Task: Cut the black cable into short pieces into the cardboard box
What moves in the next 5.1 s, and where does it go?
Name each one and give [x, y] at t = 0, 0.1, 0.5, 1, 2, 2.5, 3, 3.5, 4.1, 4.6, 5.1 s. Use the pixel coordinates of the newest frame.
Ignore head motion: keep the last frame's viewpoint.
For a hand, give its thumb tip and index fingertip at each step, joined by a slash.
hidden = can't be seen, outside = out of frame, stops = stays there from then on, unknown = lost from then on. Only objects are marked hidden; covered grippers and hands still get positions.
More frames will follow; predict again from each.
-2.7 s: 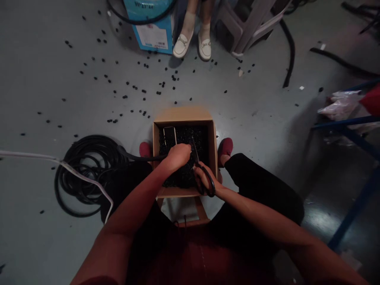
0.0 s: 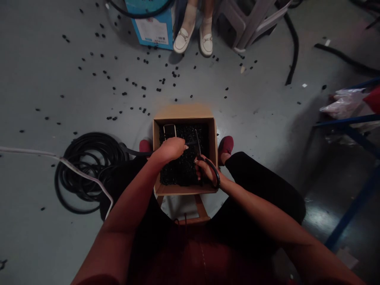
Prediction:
black-handled scissors: [202, 161] [202, 161] [199, 170] [202, 155] [205, 154] [204, 154] [205, 154] [202, 159] [201, 161] [207, 154] [204, 153]
left hand: [187, 147]/[183, 150] [188, 150]/[184, 152] [187, 156]/[185, 157] [186, 133]/[185, 135] [188, 135]/[187, 136] [189, 137]/[188, 139] [189, 137]/[187, 138] [186, 147]/[183, 146] [187, 149]/[185, 149] [188, 131]/[192, 128] [189, 131]/[191, 130]
right hand: [195, 162]/[197, 162] [194, 164]/[196, 164] [192, 171]/[196, 172] [195, 153]/[193, 155] [196, 154]/[195, 151] [195, 154]/[195, 151] [199, 154]/[198, 156] [193, 161]/[196, 164] [194, 161]/[196, 164] [198, 154]/[198, 153] [195, 154]/[196, 150]

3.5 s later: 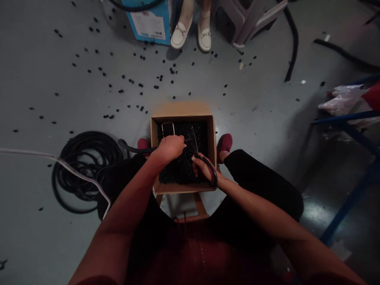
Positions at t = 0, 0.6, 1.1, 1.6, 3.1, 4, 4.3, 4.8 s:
black-handled scissors: [200, 158] [199, 159] [205, 152] [202, 151] hidden [206, 221] [208, 213] [202, 207]
long coiled black cable: [104, 154] [105, 154] [104, 154] [104, 154] [115, 162] [86, 225] [83, 227] [80, 224]
left hand: [184, 145]/[181, 144] [185, 147]/[183, 147] [186, 129]/[190, 125] [187, 129]/[189, 128] [190, 141]/[187, 141] [197, 204]/[195, 195] [201, 201]/[199, 196] [192, 199]/[193, 189]
right hand: [191, 159]/[194, 162] [192, 159]/[195, 163] [196, 152]/[196, 151] [193, 153]/[195, 148] unknown

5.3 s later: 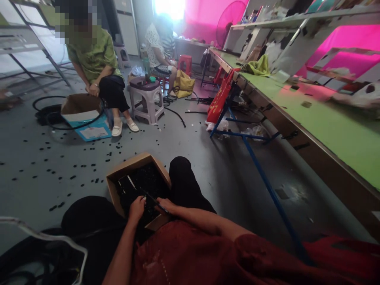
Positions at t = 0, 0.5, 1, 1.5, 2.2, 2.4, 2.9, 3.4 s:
long coiled black cable: [50, 249] [24, 274] outside outside [26, 283] outside outside outside
right hand: [156, 208]/[156, 207] [154, 211]/[154, 208] [152, 210]/[153, 210] [149, 208]/[151, 212] [152, 208]/[153, 210] [152, 210]/[153, 210] [152, 212]/[153, 212] [153, 213]/[155, 215]

